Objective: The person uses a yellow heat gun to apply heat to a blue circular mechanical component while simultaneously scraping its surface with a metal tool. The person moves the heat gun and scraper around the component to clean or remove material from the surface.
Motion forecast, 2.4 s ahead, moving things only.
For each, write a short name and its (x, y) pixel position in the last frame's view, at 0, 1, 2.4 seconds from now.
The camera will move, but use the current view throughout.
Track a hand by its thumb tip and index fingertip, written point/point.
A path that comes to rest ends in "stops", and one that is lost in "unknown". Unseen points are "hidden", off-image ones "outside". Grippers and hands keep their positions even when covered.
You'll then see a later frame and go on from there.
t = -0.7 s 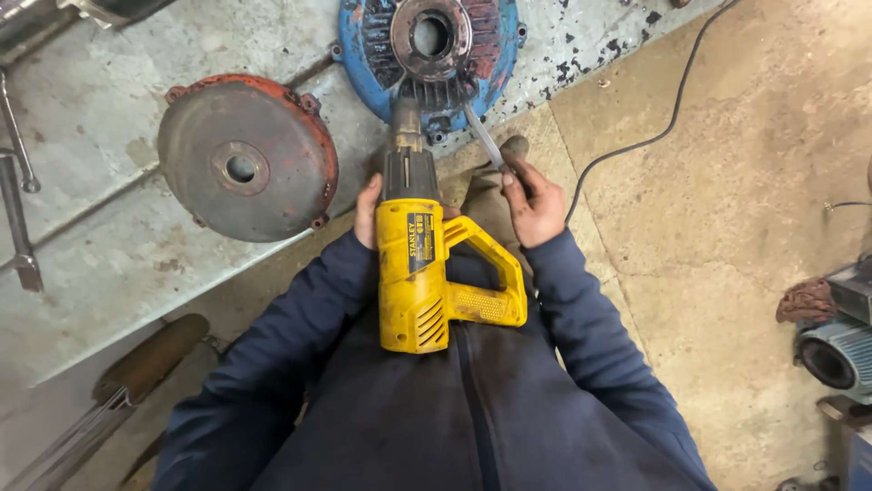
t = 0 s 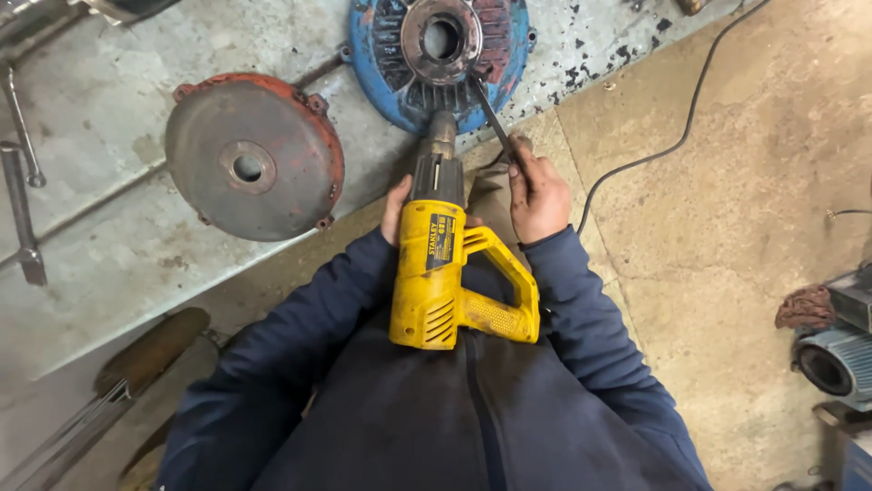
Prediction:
metal scraper tool: (501, 134) (542, 115) (482, 50)
right hand: (515, 169)/(515, 142) (527, 155)/(545, 114) (489, 92)/(508, 66)

